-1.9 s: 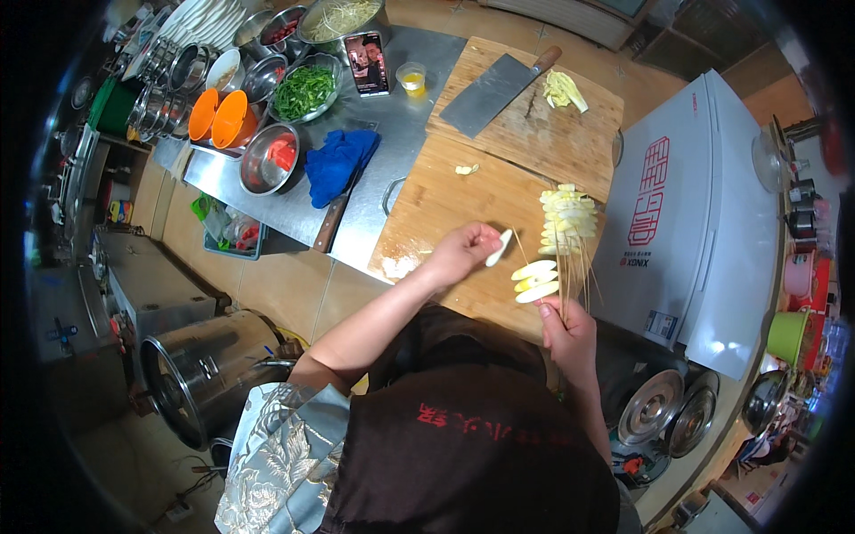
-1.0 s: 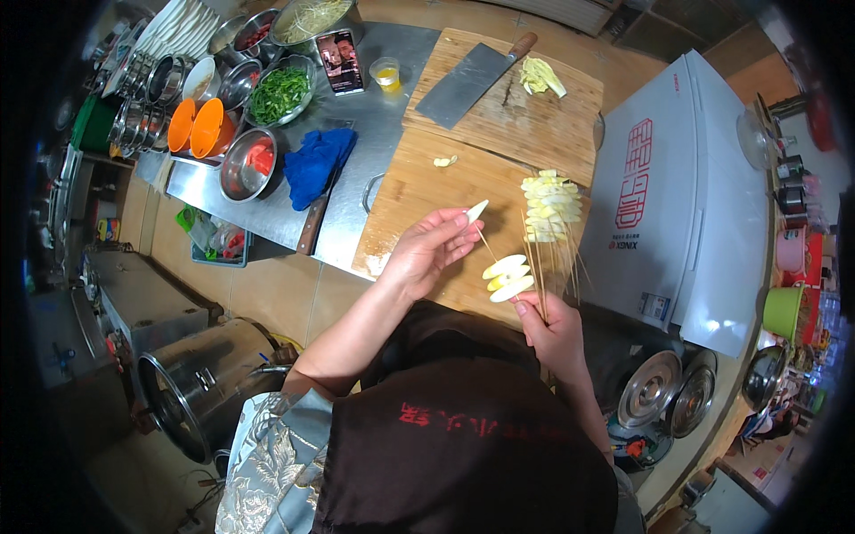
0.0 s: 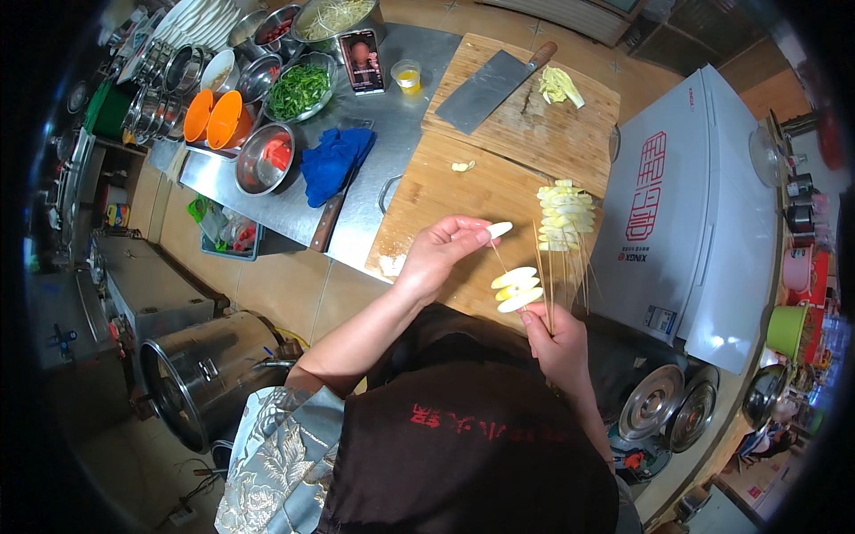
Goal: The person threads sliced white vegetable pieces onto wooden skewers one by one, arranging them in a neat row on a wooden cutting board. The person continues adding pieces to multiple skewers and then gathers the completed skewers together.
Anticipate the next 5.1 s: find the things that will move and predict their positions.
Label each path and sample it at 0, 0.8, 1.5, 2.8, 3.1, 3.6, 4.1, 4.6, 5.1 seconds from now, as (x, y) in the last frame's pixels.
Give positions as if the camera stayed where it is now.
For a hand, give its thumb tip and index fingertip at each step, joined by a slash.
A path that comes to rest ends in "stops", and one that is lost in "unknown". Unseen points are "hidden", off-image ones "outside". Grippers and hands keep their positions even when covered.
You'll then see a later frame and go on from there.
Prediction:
bunch of bare wooden skewers: (550, 307) (526, 311) (562, 298) (547, 292) (543, 286) (545, 283) (581, 235) (596, 274) (579, 283)
skewer of white vegetable slices: (517, 290) (508, 295) (546, 265) (533, 269) (528, 264) (556, 258) stops
skewer of white vegetable slices: hidden hidden hidden hidden hidden hidden (561, 213) (556, 221) (526, 247)
oval white vegetable slice: (497, 230) (477, 242) (534, 245) (510, 253) (509, 247) (525, 236) (525, 236) hidden hidden
small pale vegetable piece: (462, 166) (462, 166) (462, 166) (505, 240) (501, 238) (525, 228) (525, 228) hidden hidden
thin vegetable sliver: hidden hidden (433, 249) hidden hidden hidden (440, 246) (446, 241) (450, 230)
left hand: (481, 234)/(487, 229) (465, 243)/(471, 242) (442, 184)/(441, 174) (493, 233)/(499, 235) (492, 230)/(497, 232) (433, 246)/(430, 234) (430, 249)/(426, 246) (437, 245)/(431, 240) (447, 237)/(444, 232)
right hand: (526, 318)/(523, 318) (508, 322)/(506, 322) (545, 291)/(536, 289) (527, 302)/(520, 300) (528, 292)/(518, 288) (534, 279)/(532, 277) (574, 244)/(581, 244) (568, 275)/(568, 268) (558, 284)/(562, 284)

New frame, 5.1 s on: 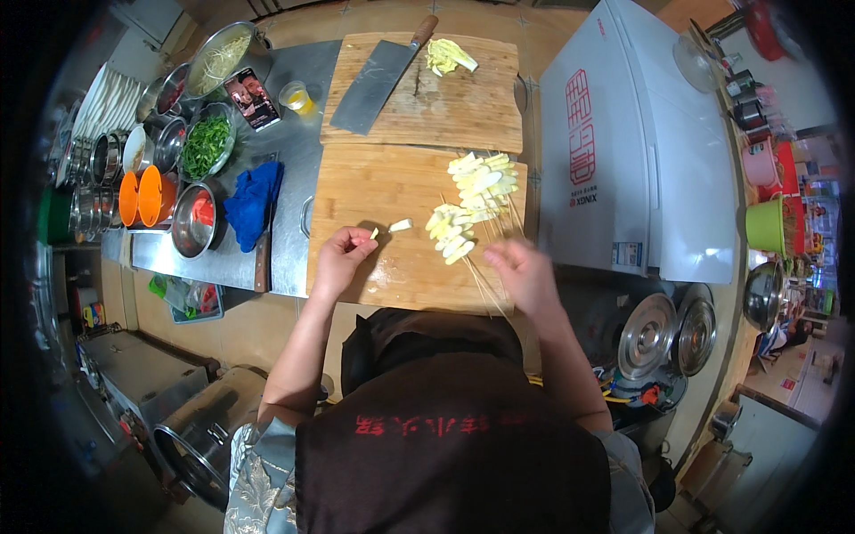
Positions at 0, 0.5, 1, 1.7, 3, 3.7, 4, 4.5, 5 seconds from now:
bunch of bare wooden skewers: (516, 247) (536, 199) (559, 221) (516, 265) (483, 282) (521, 216) (534, 217) (559, 239) (536, 261)
skewer of white vegetable slices: hidden (499, 175) (503, 175) (444, 236) (419, 249) (449, 238) (449, 238) (449, 238) hidden
skewer of white vegetable slices: hidden hidden hidden hidden hidden (474, 178) (479, 177) (486, 181) (455, 215)
short white vegetable piece: (399, 226) (399, 226) (399, 226) (399, 226) (399, 226) (399, 226) (403, 224) (404, 216) (393, 207)
left hand: (372, 241)/(369, 237) (359, 234)/(361, 231) (360, 230)/(361, 226) (356, 220)/(367, 218) (385, 230)/(393, 228) (395, 234)/(392, 217) (398, 231)/(394, 224) (401, 226)/(399, 214) (386, 208)/(392, 198)
right hand: (493, 254)/(500, 252) (519, 212)/(523, 210) (529, 225)/(528, 221) (489, 282)/(489, 272) (465, 293)/(466, 286) (512, 232)/(517, 226) (513, 224)/(516, 220) (525, 246)/(525, 241) (506, 276)/(505, 268)

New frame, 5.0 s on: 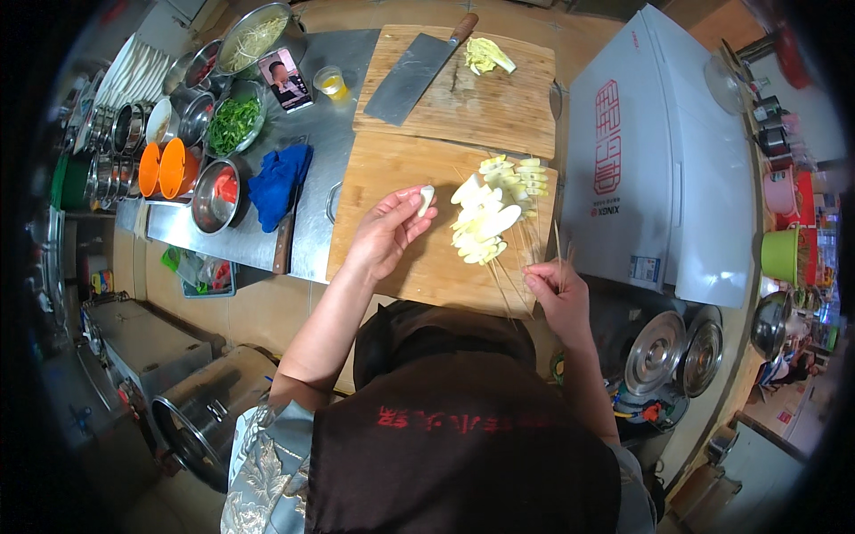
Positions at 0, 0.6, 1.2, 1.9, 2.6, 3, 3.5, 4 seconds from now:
bunch of bare wooden skewers: (561, 267) (514, 289) (517, 290) (506, 291) (517, 287) (533, 288) (514, 280) (509, 302)
skewer of white vegetable slices: (486, 214) (441, 252) (460, 255) (448, 254) (455, 255) (471, 258) (460, 246) (464, 270)
short white vegetable piece: (425, 200) (421, 226) (381, 203) (387, 196) (394, 188) stops
oval white vegetable slice: hidden hidden hidden hidden (435, 251) (397, 215) (372, 227) (372, 227)
long white vegetable slice: hidden hidden hidden hidden hidden hidden (449, 241) (412, 207)
left hand: (417, 201)/(424, 191) (417, 227)/(418, 229) (396, 205)/(396, 209) (432, 234)/(433, 239) (441, 239)/(441, 249) (396, 208)/(400, 214) (433, 237)/(438, 231) (403, 205)/(419, 205)
right hand: (529, 279)/(529, 272) (493, 303)/(492, 298) (490, 301)/(486, 291) (479, 299)/(476, 290) (485, 302)/(480, 290) (498, 299)/(491, 291) (485, 292)/(479, 280) (486, 314)/(483, 294)

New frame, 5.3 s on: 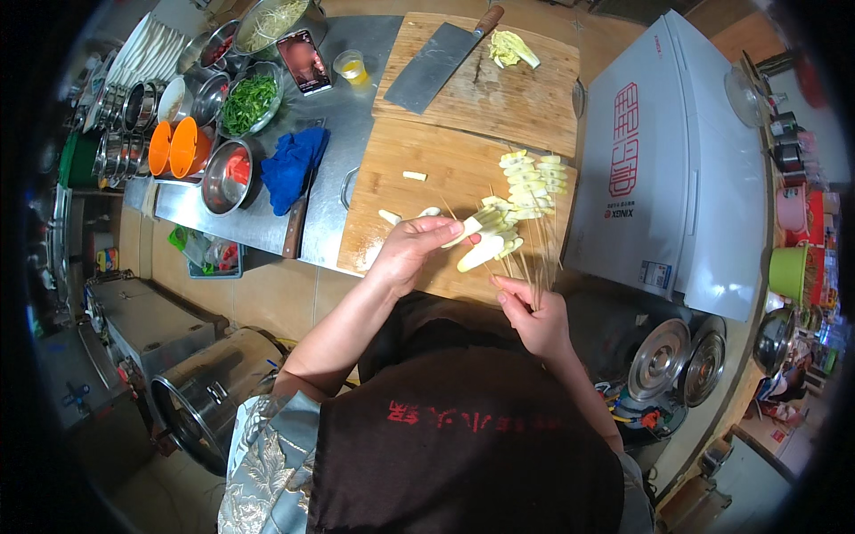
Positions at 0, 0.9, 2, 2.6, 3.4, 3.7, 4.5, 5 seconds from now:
bunch of bare wooden skewers: (534, 291) (545, 285) (544, 301) (544, 303) (534, 294) (523, 308) (540, 306) (507, 295)
skewer of white vegetable slices: (481, 252) (498, 249) (490, 270) (488, 270) (488, 259) (470, 271) (484, 272) (463, 269)
oval white vegetable slice: (390, 216) hidden (441, 208) (450, 221) (481, 242) (459, 258) (474, 257) (455, 255)
small white vegetable slice: (427, 212) (427, 212) hidden hidden (397, 221) (424, 217) (447, 215) (434, 229)
long white vegetable slice: (462, 232) (490, 243) (480, 265) (479, 264) (483, 257) hidden hidden hidden
left hand: (459, 225)/(471, 234) (419, 225)/(415, 216) (432, 204)/(446, 207) (439, 216)/(448, 218) (394, 228)/(389, 219) (423, 225)/(422, 215) (433, 216)/(441, 214) (424, 223)/(434, 225)
right hand: (502, 300)/(496, 284) (512, 288)/(504, 274) (512, 307)/(504, 290) (512, 309)/(505, 288) (507, 300)/(500, 286) (494, 311)/(485, 299) (505, 313)/(496, 303) (484, 300)/(475, 295)

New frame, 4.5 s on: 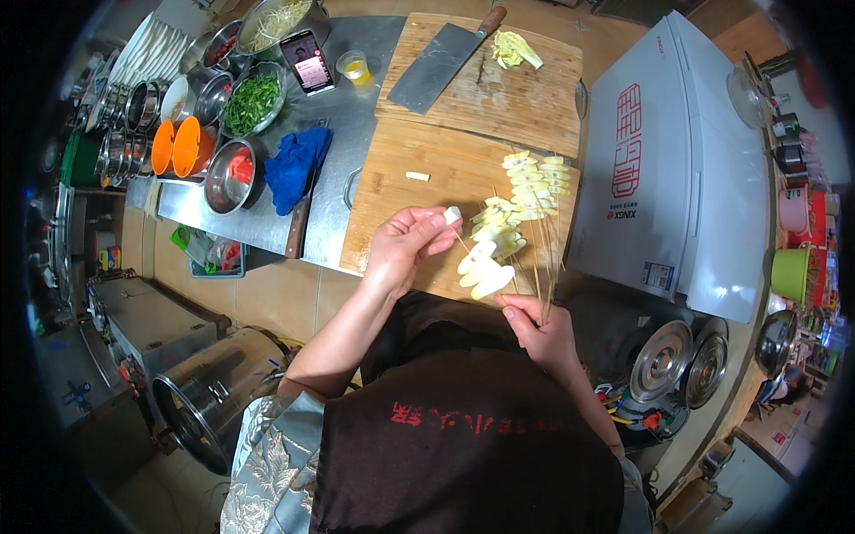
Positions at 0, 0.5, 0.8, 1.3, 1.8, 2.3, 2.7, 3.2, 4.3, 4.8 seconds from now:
bunch of bare wooden skewers: (542, 307) (510, 296) (505, 293) (495, 290) (495, 284) (530, 290) (539, 299) (534, 301) (531, 301) (504, 281)
skewer of white vegetable slices: (486, 272) (466, 269) (461, 270) (461, 266) (463, 257) (494, 254) (496, 261) (489, 263) (483, 261) (473, 240)
oval white vegetable slice: (477, 258) (458, 256) (455, 258) (453, 255) hidden hidden hidden hidden hidden hidden
small white vegetable wedge: (454, 223) (454, 223) (454, 223) (454, 223) (454, 223) (456, 219) (457, 215) (458, 218) (468, 234) (460, 218)
small white vegetable slice: (450, 215) (437, 229) (433, 233) (435, 234) (448, 241) (483, 234) (480, 241) (474, 246) hidden hidden
left hand: (436, 216)/(444, 215) (427, 224)/(437, 226) (424, 228)/(435, 231) (428, 228)/(436, 230) (440, 235)/(447, 237) (462, 220)/(463, 213) (451, 208)/(458, 206) (451, 212)/(454, 211) (462, 226)/(464, 214) (416, 194)/(423, 191)
right hand: (507, 314)/(498, 304) (486, 301)/(478, 295) (483, 299)/(476, 292) (479, 297)/(475, 287) (481, 285)/(474, 277) (510, 290)/(503, 280) (518, 299)/(511, 287) (515, 302)/(511, 288) (512, 304)/(508, 289) (495, 282)/(492, 269)

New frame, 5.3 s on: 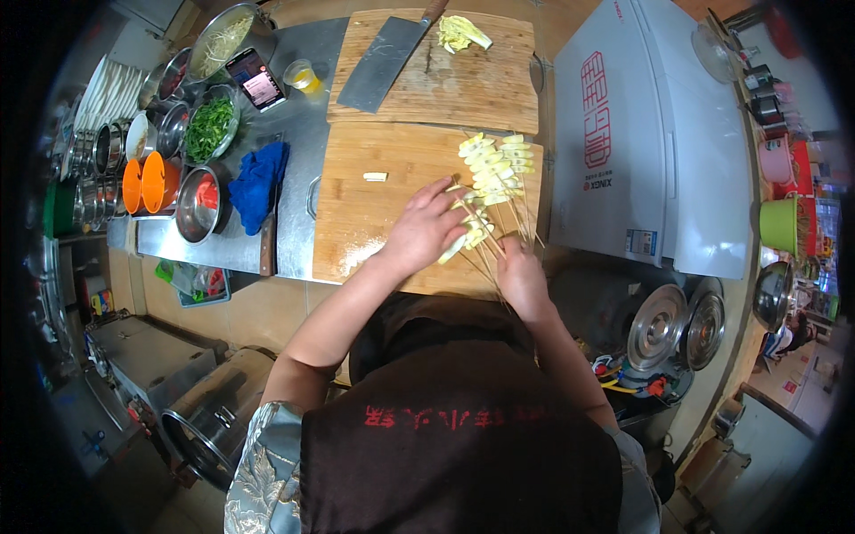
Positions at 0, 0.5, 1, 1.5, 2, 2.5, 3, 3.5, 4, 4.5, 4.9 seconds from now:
bunch of bare wooden skewers: (497, 246) (510, 243) (522, 247) (511, 247) (529, 239) (529, 215) (508, 248) (531, 215) (539, 238) (529, 244) (569, 220)
skewer of white vegetable slices: (489, 180) (476, 208) (473, 205) (443, 222) (443, 222) (443, 222) hidden hidden hidden hidden hidden
skewer of white vegetable slices: hidden (485, 160) (485, 160) (485, 160) (464, 176) (455, 216) hidden hidden hidden hidden hidden
skewer of white vegetable slices: hidden hidden hidden hidden hidden (492, 172) (452, 220) (444, 225) stops
skewer of white vegetable slices: hidden hidden hidden hidden hidden hidden (501, 176) (501, 176) (482, 193) (470, 201) (456, 211)
left hand: (463, 226)/(468, 210) (452, 233)/(453, 219) (432, 219)/(437, 203) (404, 215)/(407, 202) (393, 214)/(395, 202) (393, 210)/(396, 201) (362, 189)/(360, 169) (368, 185)/(364, 182) (377, 184)/(380, 172) (375, 181)/(385, 180) (372, 186)/(378, 186)
right hand: (500, 255)/(502, 246) (496, 254)/(502, 256) (494, 255)/(493, 252) (492, 252)/(498, 240) (509, 245)/(512, 244) (517, 221)/(525, 216) (492, 259)/(494, 255) (516, 226)/(525, 220) (511, 243)/(510, 234) (501, 252)/(500, 244) (535, 223)/(534, 214)

